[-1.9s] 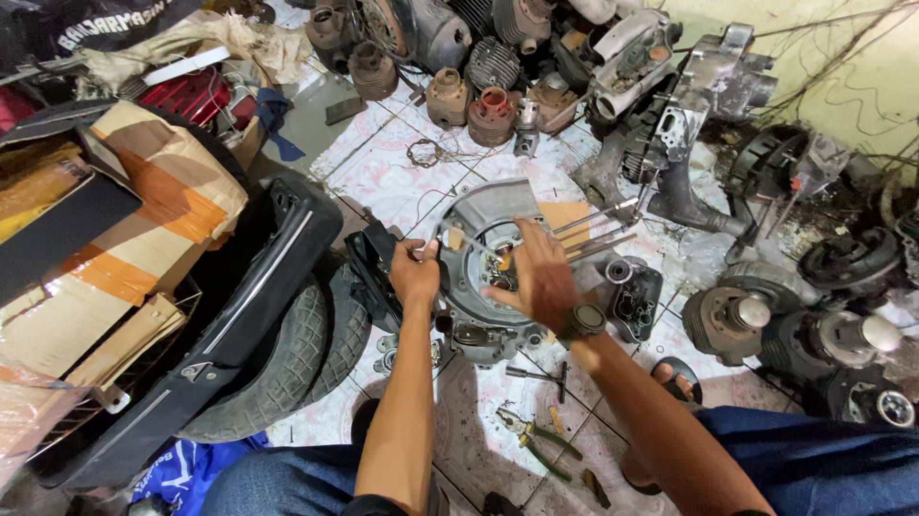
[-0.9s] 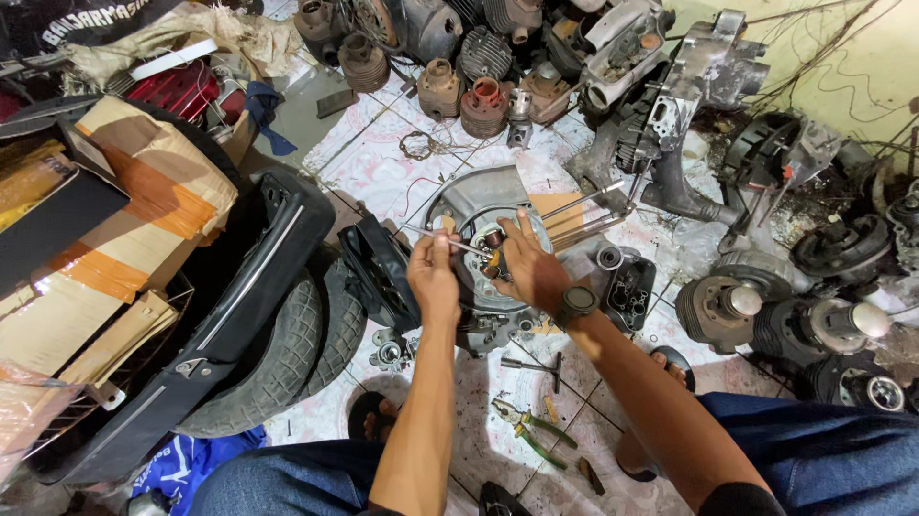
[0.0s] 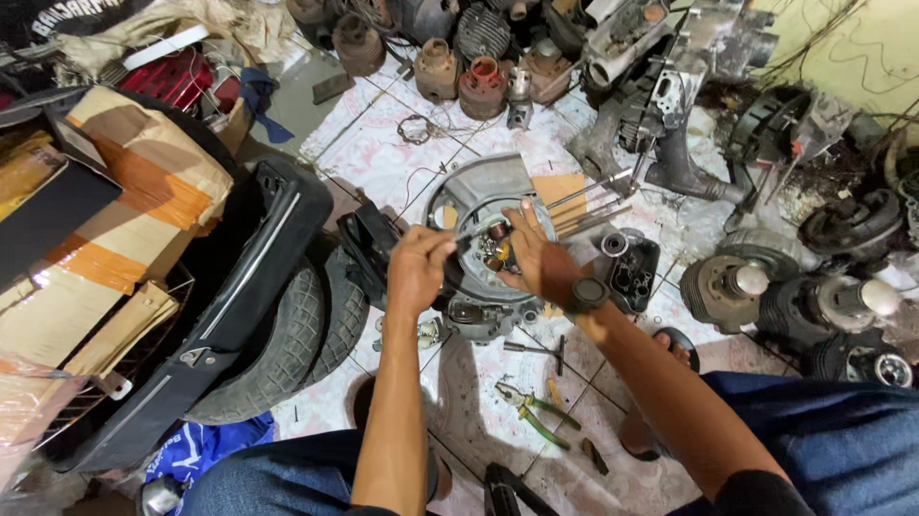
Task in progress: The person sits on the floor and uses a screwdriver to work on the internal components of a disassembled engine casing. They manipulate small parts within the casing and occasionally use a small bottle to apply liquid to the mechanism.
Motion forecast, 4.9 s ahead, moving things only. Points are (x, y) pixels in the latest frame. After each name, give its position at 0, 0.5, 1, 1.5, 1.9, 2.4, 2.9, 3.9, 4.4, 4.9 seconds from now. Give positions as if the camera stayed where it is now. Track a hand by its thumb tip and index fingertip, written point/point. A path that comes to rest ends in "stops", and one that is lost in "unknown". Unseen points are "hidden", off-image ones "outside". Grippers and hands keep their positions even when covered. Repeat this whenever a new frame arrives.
black and yellow screwdriver: hidden hidden hidden hidden hidden hidden hidden (576, 218) (544, 292) (525, 300)
left hand: (451, 240)/(455, 233) (457, 249)/(463, 246) (460, 249)/(463, 248) (458, 248)/(461, 248) (468, 248)/(464, 248) (472, 243)/(466, 246) (483, 248)/(473, 256) (451, 238)/(413, 212) stops
right hand: (505, 277)/(514, 247) (503, 277)/(513, 245) (502, 277)/(514, 245) (502, 279)/(514, 248) (500, 278)/(513, 248) (498, 274)/(510, 244) (499, 272)/(506, 241) (537, 248)/(550, 227) (544, 331)/(561, 303) (528, 320)/(532, 310)

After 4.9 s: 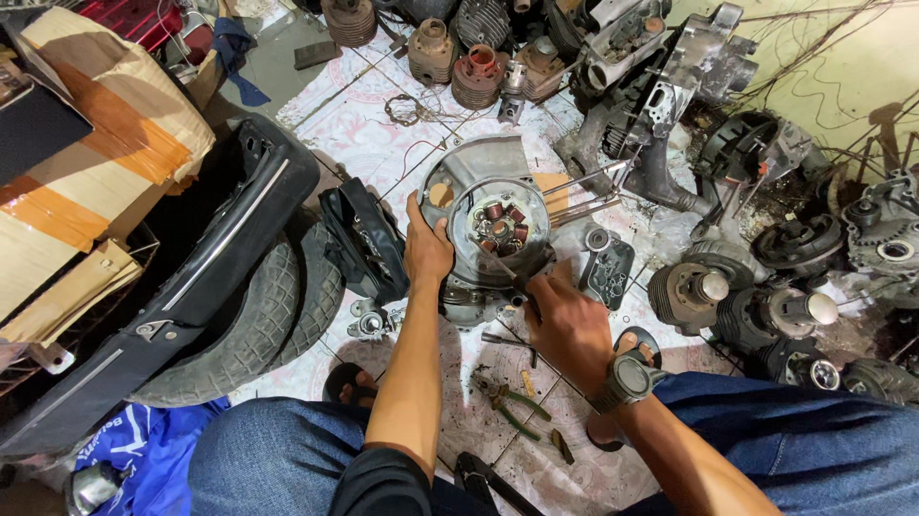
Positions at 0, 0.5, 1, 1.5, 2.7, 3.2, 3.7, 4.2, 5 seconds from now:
black and yellow screwdriver: (523, 288) (516, 280) (506, 267) (482, 282) (469, 233) (481, 258) (490, 267) stops
right hand: (524, 309)/(530, 299) (515, 300)/(519, 291) (497, 288)/(501, 276) (477, 290)/(477, 279) (466, 243)/(457, 223) (469, 276)/(492, 279) (481, 282)/(500, 275) (482, 288)/(495, 264) (478, 289)/(500, 253)

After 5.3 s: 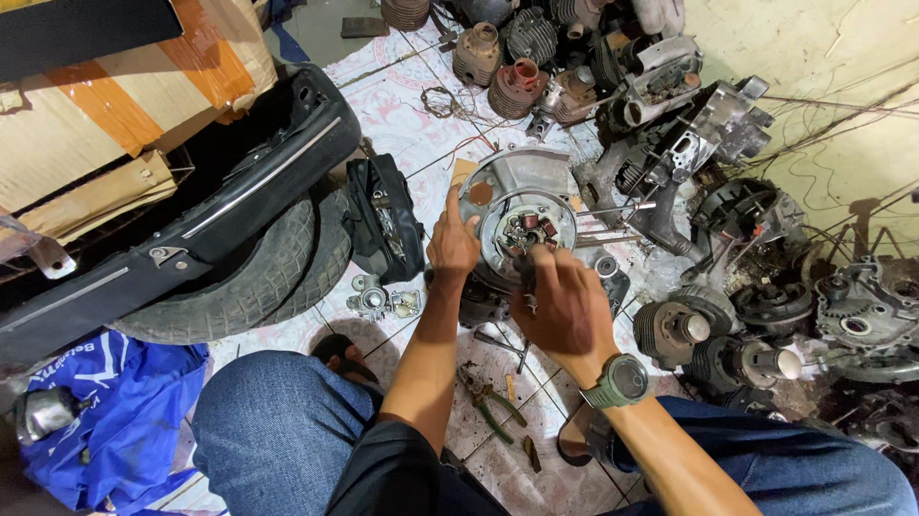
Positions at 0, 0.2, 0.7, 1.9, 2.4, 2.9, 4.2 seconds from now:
black and yellow screwdriver: (527, 267) (530, 265) (537, 273) (608, 242) (612, 237) (605, 241) (574, 253)
right hand: (514, 289)/(531, 254) (520, 279)/(532, 255) (516, 289)/(528, 254) (605, 251)/(623, 233) (610, 247)/(628, 228) (600, 248)/(618, 230) (563, 233)/(559, 244)

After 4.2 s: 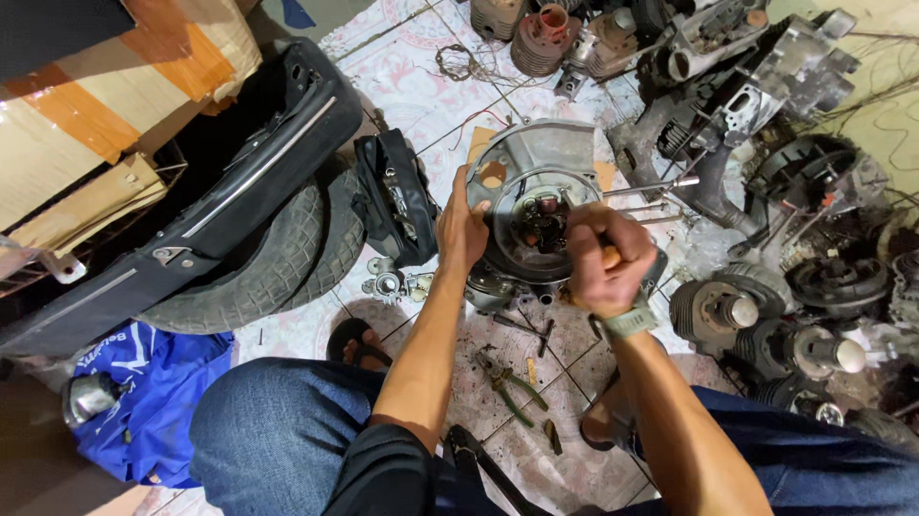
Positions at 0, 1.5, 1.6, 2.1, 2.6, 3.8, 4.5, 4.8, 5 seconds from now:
black and yellow screwdriver: (592, 252) (597, 238) stops
right hand: (580, 229)/(574, 242) (587, 258)/(603, 215) (579, 249)/(620, 207) (585, 242)/(616, 218) (593, 242)/(620, 216) (598, 249)/(614, 217) (590, 245)/(610, 223) (590, 251)/(593, 225) (592, 242)/(595, 215)

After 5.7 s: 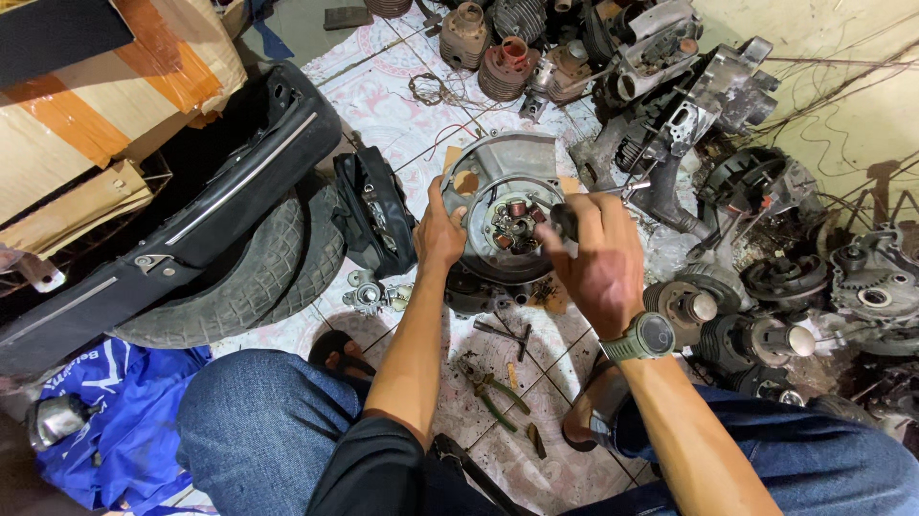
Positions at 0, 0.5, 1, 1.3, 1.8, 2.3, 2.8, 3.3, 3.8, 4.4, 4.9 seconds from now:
right hand: (546, 223)/(567, 200) (557, 227)/(575, 201) (564, 221)/(583, 196) (551, 231)/(582, 199) (566, 237)/(573, 195) (563, 232)/(576, 186) (556, 226)/(570, 198) (545, 222)/(563, 200) (540, 207)/(552, 208) stops

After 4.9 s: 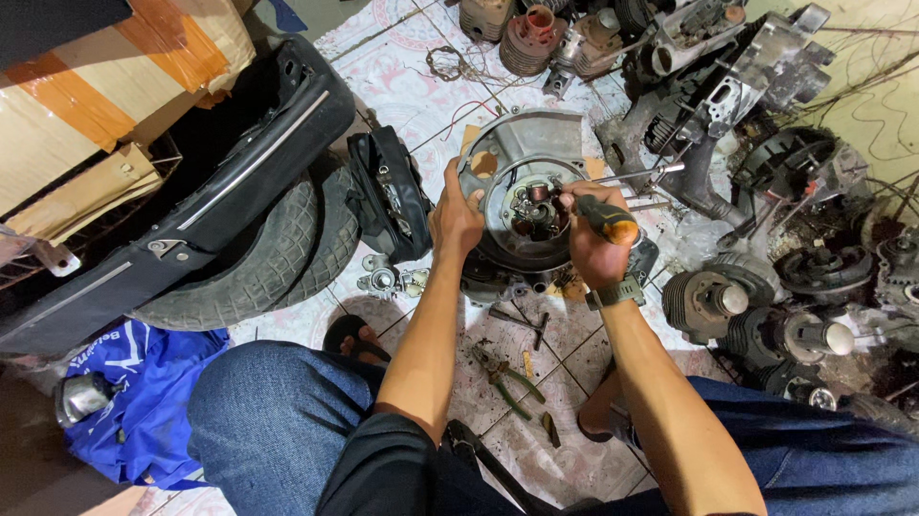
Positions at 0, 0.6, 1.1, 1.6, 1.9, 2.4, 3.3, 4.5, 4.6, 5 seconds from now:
black and yellow screwdriver: (597, 214) (602, 214) (594, 216) (594, 217) (595, 208) (595, 195) (594, 198) (591, 199) (584, 209) (597, 202)
right hand: (563, 192)/(574, 196) (559, 188)/(574, 186) (555, 190)/(569, 190) (558, 187)/(572, 194) (557, 184)/(568, 189) (558, 189)/(560, 180) (557, 189)/(559, 186) (554, 189)/(556, 192) (552, 179)/(557, 184) (560, 185)/(560, 178)

